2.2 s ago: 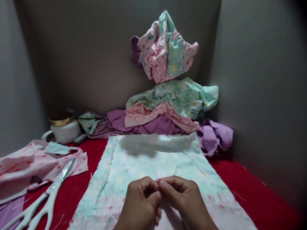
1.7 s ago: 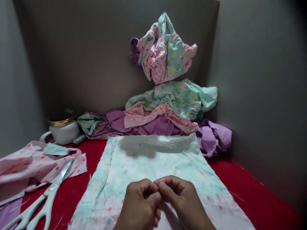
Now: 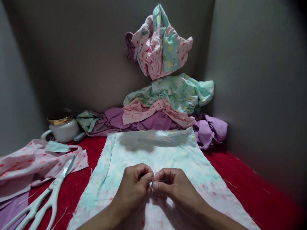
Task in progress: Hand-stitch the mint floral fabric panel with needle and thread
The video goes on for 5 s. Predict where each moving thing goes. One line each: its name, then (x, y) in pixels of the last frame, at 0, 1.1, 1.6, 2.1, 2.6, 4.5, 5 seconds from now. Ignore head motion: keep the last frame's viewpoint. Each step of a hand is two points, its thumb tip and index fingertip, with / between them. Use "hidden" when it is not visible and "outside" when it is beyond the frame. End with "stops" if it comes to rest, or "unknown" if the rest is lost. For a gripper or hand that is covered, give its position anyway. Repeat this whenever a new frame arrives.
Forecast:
sewing needle: (153, 179) (154, 177) (154, 179) (153, 178) (156, 176) (150, 165) (150, 165)
left hand: (154, 176)/(153, 185) (156, 175)/(157, 180) (153, 175)/(155, 182) (151, 174)/(152, 181) (161, 185)/(164, 188) (158, 172)/(152, 179) (158, 172)/(153, 179)
right hand: (153, 186)/(154, 186) (151, 185)/(155, 184) (152, 186)/(155, 184) (151, 185)/(155, 184) (154, 175)/(158, 179) unknown

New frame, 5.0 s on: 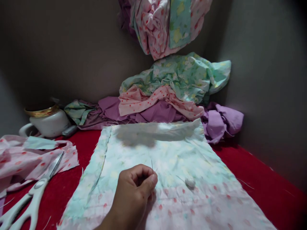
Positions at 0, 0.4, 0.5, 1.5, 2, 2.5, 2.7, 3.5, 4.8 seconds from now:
sewing needle: (152, 167) (153, 167) (151, 166) (156, 172) (156, 172) (157, 173) (160, 176) (163, 178) (165, 178)
left hand: (162, 176)/(155, 184) (163, 174)/(156, 184) (162, 175)/(156, 184) (160, 181)/(160, 190) (161, 182)/(159, 191) (162, 183)/(161, 192) (164, 187)/(165, 194) (169, 187)/(168, 188) (171, 189)/(169, 189)

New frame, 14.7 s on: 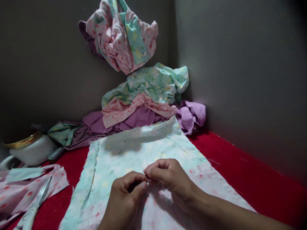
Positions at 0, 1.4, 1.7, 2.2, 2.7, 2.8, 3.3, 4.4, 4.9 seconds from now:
sewing needle: (146, 177) (144, 175) (140, 176) (140, 180) (139, 184) (139, 185) hidden hidden hidden
white thread strand: hidden (145, 182) (141, 182) (140, 185) (140, 188) (140, 189) hidden hidden hidden
left hand: (150, 184)/(151, 184) (143, 178)/(146, 184) (139, 176)/(145, 177) (136, 184)/(143, 192) (138, 178)/(137, 189) (138, 177)/(137, 187) (141, 177)/(140, 186) unknown
right hand: (148, 173)/(148, 177) (144, 170)/(145, 174) (140, 178)/(142, 184) (140, 187)/(143, 192) (138, 185)/(139, 189) (139, 188)/(139, 187) (139, 193)/(141, 190) (140, 196)/(143, 194) unknown

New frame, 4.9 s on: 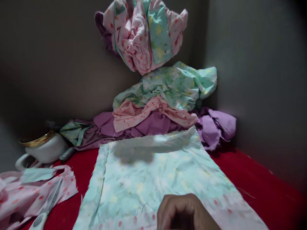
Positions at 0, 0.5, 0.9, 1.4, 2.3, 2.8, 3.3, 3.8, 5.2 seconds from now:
white thread strand: hidden outside (153, 204) (137, 156) (141, 147) (144, 150) (156, 179) outside hidden
small white thread ball: hidden hidden hidden (176, 160) (176, 160) (176, 160) (176, 160) (170, 159) (127, 158)

